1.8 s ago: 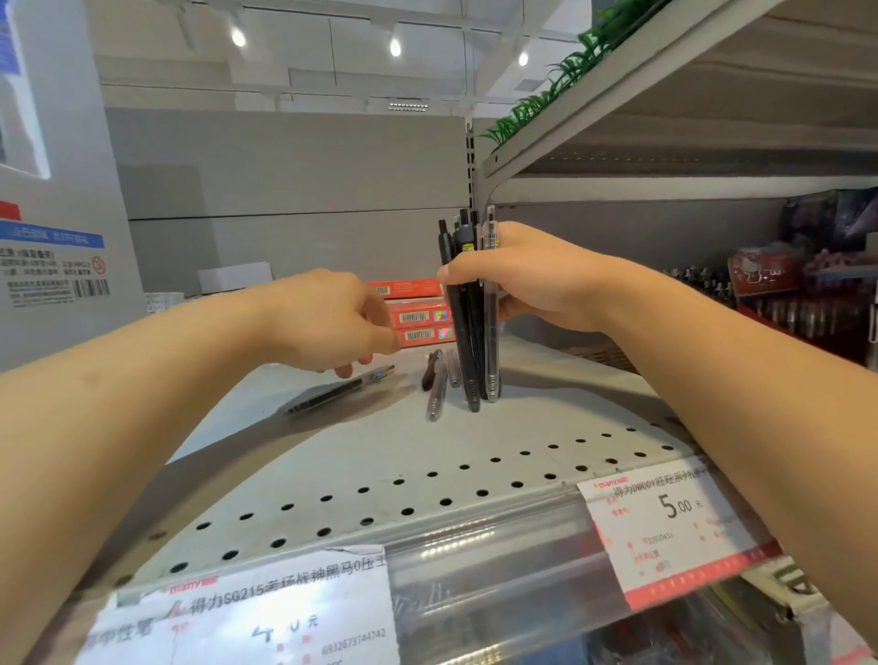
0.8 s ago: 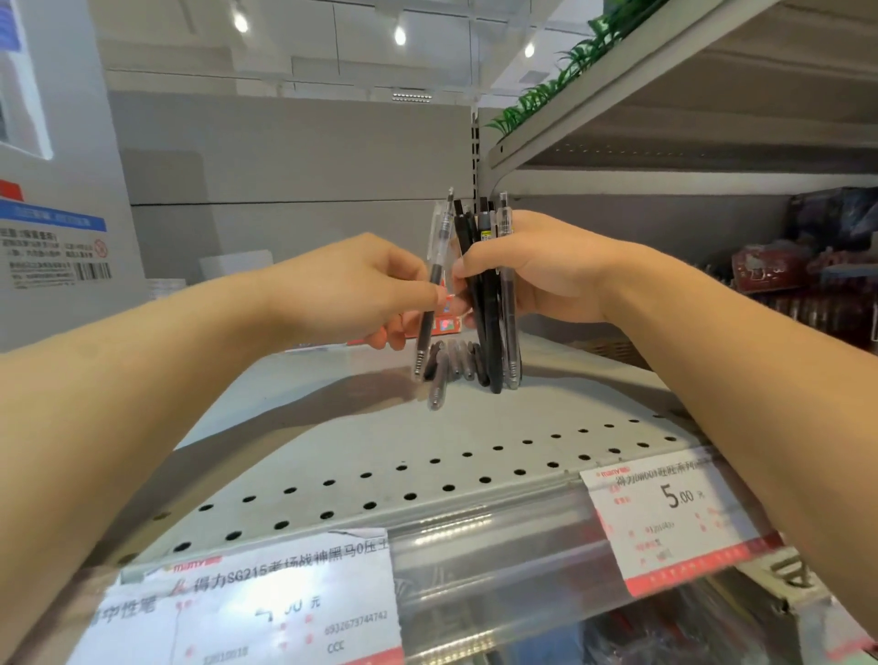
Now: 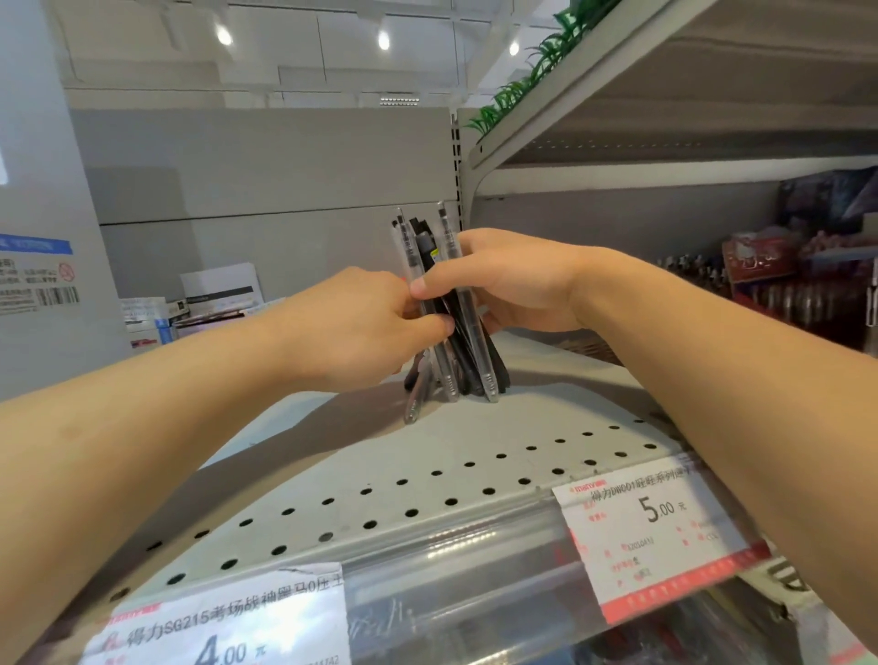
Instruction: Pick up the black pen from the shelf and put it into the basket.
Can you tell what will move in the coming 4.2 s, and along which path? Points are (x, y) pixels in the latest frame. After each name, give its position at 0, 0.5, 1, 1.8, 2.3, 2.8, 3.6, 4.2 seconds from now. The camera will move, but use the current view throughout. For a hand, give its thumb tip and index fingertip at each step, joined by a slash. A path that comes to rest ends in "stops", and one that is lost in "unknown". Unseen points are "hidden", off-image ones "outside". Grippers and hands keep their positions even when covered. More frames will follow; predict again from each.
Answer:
bunch of black and clear pens: (453, 304) (477, 308) (503, 274) (524, 241) (520, 287) (515, 291) (512, 283) (499, 286)
clear gel pen: (417, 395) (406, 355) (394, 315) (511, 238) hidden hidden hidden hidden
black pen: hidden hidden (494, 365) (494, 365) (471, 379) (449, 342) (487, 293) (478, 286)
clear gel pen: hidden hidden (457, 360) (457, 360) (457, 360) (457, 360) (457, 360) (404, 381)
left hand: (449, 309)/(395, 356) (460, 392)/(436, 388) (371, 303)/(402, 289) (442, 321)/(450, 328) (500, 353)/(470, 368) (455, 330)/(454, 326) (451, 305)/(442, 321) (439, 367)/(402, 374)
right hand: (411, 293)/(409, 295) (435, 312)/(447, 297) (445, 241)/(459, 239) (485, 185)/(492, 179) (475, 262)/(484, 257) (480, 272)/(481, 274) (464, 261)/(486, 257) (454, 268)/(461, 265)

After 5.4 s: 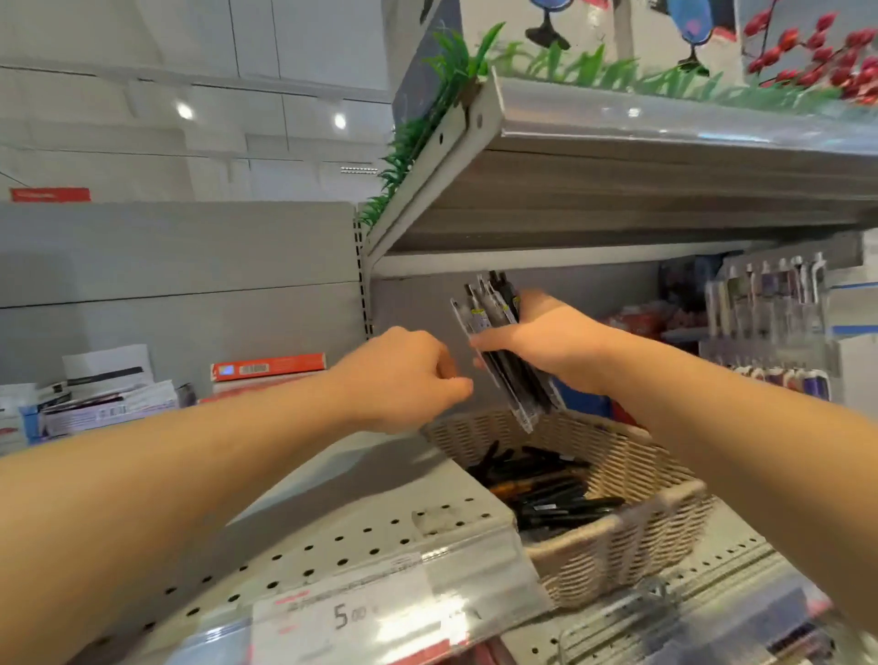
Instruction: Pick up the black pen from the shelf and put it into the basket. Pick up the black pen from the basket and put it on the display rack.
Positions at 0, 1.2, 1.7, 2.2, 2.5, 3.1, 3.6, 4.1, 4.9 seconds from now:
bunch of black and clear pens: (512, 351) (554, 500) stops
pair of black and clear pens: (264, 462) (264, 462) (264, 462) (264, 462) (264, 462) (264, 462) (264, 462) (264, 462) (256, 431)
black pen: hidden (484, 464) (529, 441) (562, 457) (560, 458) (596, 458) (550, 428) hidden hidden
left hand: (470, 377)/(439, 401) (479, 480)/(467, 487) unknown
right hand: (467, 343)/(476, 338) (499, 461)/(472, 465) (509, 447)/(519, 437) (561, 445)/(543, 458) (567, 453)/(559, 465) (592, 431)/(591, 443) (558, 410)/(556, 423) (473, 397)/(459, 391) (273, 341)/(290, 380)

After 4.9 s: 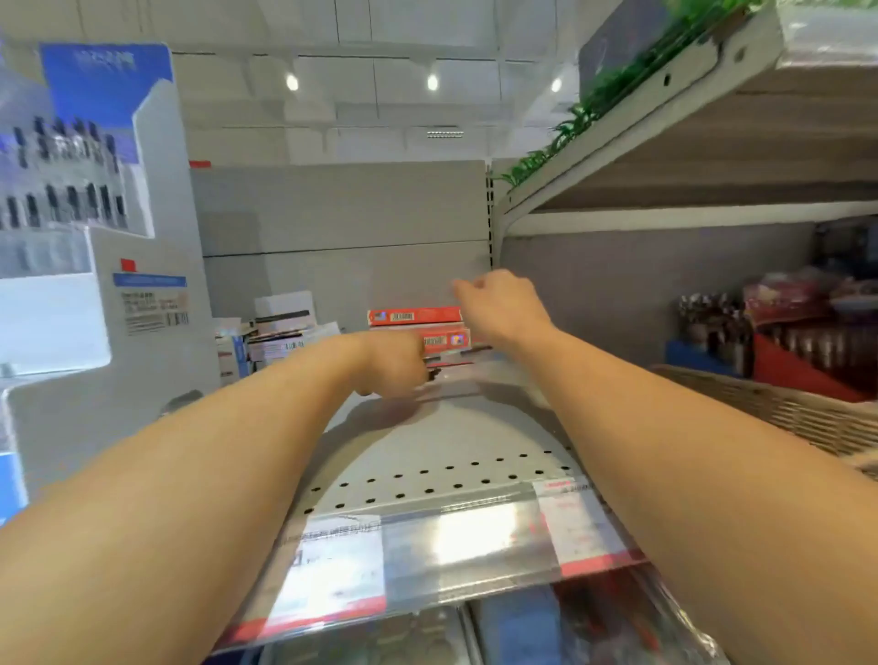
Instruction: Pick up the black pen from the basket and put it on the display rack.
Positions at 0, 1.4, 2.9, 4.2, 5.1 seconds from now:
pair of black and clear pens: (442, 365) (638, 264) (734, 417) hidden hidden
left hand: (409, 370)/(414, 381) (578, 372)/(570, 358) (684, 408)/(687, 417) (681, 431)/(656, 430) (673, 366)/(673, 354)
right hand: (459, 287)/(475, 322) (623, 277)/(633, 290) (689, 396)/(657, 383) (674, 368)/(665, 372) (681, 386)/(668, 377)

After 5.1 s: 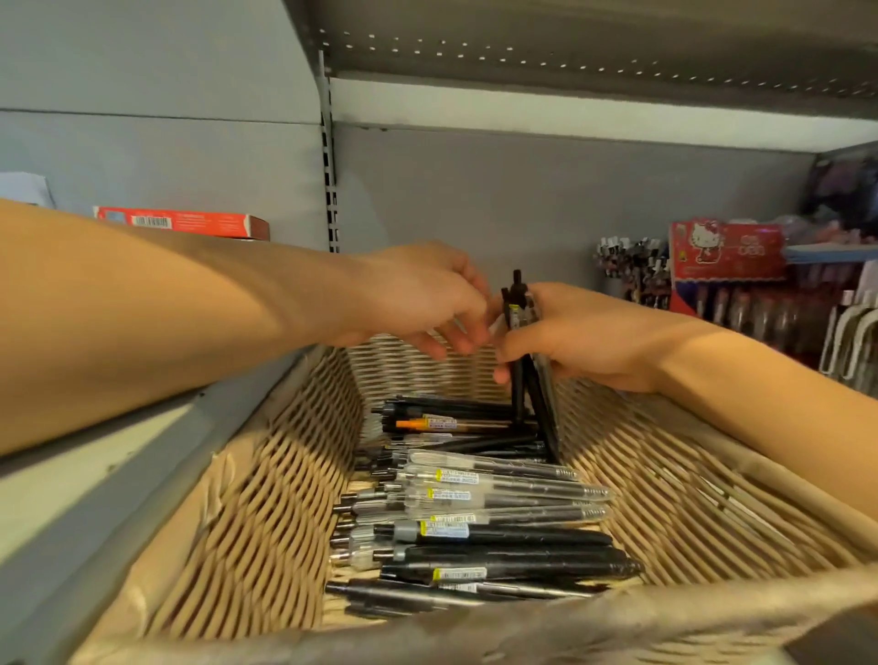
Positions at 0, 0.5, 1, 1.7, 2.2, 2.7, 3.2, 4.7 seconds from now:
bunch of assorted pens: (532, 363) (528, 374) (539, 358) (529, 373) (529, 352) (534, 364) (528, 359) (531, 384)
orange-topped pen: (460, 425) (460, 425) (460, 425) (486, 390) (507, 352) (513, 353) (509, 353) (515, 385)
slim black pen: hidden hidden hidden hidden hidden (481, 375) (468, 345) (474, 377)
black pen with label: hidden (452, 412) (505, 338) (513, 367) (520, 343) (522, 353) (523, 348) hidden
left hand: (485, 326)/(494, 307) (438, 418)/(427, 412) (490, 301)/(503, 296) (461, 370)/(459, 366) (412, 435)/(431, 407) (450, 343)/(442, 354) (473, 321)/(480, 310) (468, 302)/(465, 316)
right hand: (490, 359)/(472, 344) (481, 367)/(477, 374) (480, 339)/(470, 335) (480, 376)/(484, 377) (485, 351)/(477, 346) (485, 358)/(489, 353) (487, 355)/(464, 333) (495, 397)/(479, 387)

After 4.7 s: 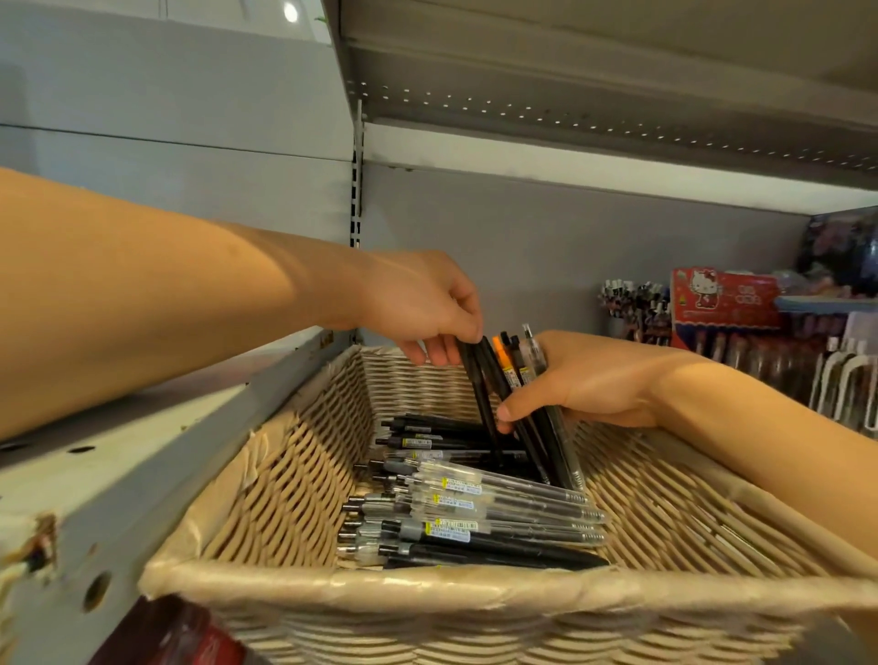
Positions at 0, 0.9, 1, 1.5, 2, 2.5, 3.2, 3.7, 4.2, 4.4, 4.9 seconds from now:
bunch of assorted pens: (535, 409) (527, 387) (527, 386) (525, 370) (344, 168) (153, 264) hidden hidden hidden hidden hidden
orange-topped pen: (523, 400) (519, 385) (520, 384) (521, 371) (327, 166) (338, 284) hidden hidden hidden hidden hidden
slim clear pen: hidden (474, 456) (474, 456) (495, 385) (285, 194) (251, 303) hidden hidden hidden hidden hidden
slim black pen: (481, 398) (504, 380) (505, 379) (505, 371) hidden hidden hidden hidden hidden hidden hidden
left hand: (479, 328)/(476, 340) (414, 442)/(401, 448) (414, 437)/(403, 445) (471, 327)/(474, 333) (289, 38)/(327, 69) outside/(186, 32) unknown
right hand: (501, 418)/(485, 409) (488, 382)/(480, 373) (488, 379)/(481, 372) (486, 366)/(466, 346) (285, 137)/(254, 92) (76, 212)/(68, 208) unknown

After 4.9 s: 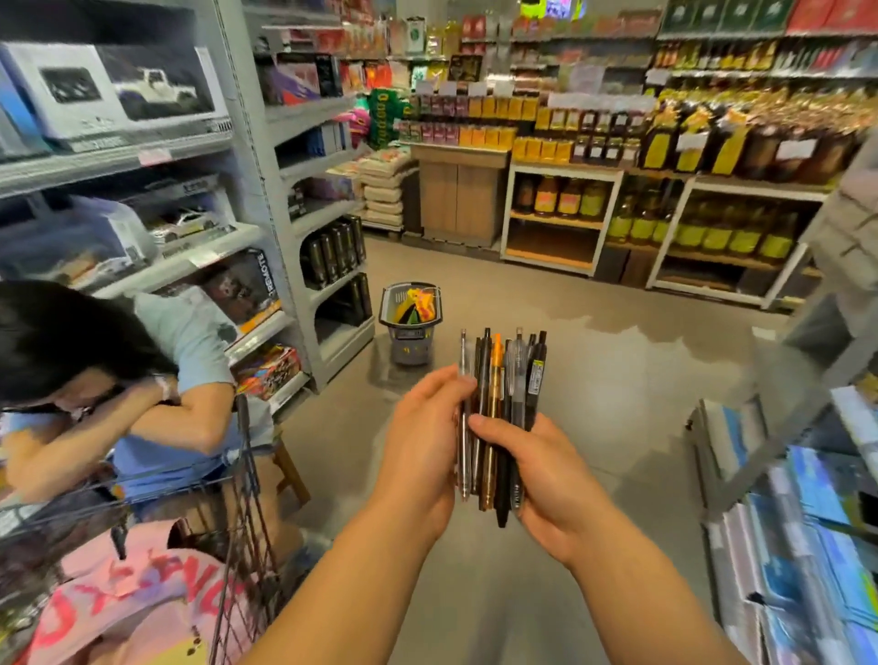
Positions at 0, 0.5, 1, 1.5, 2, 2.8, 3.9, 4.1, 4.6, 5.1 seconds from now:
bunch of assorted pens: (508, 422) outside outside outside outside outside outside outside outside outside
orange-topped pen: (492, 418) outside outside outside outside outside outside outside outside outside
slim clear pen: (464, 414) (877, 279) outside outside outside outside hidden hidden hidden hidden
slim black pen: (480, 411) outside outside outside outside outside outside outside outside hidden
left hand: (472, 383)/(485, 372) outside outside outside outside outside outside outside outside outside
right hand: (466, 419)/(456, 402) outside outside outside outside outside outside outside outside outside

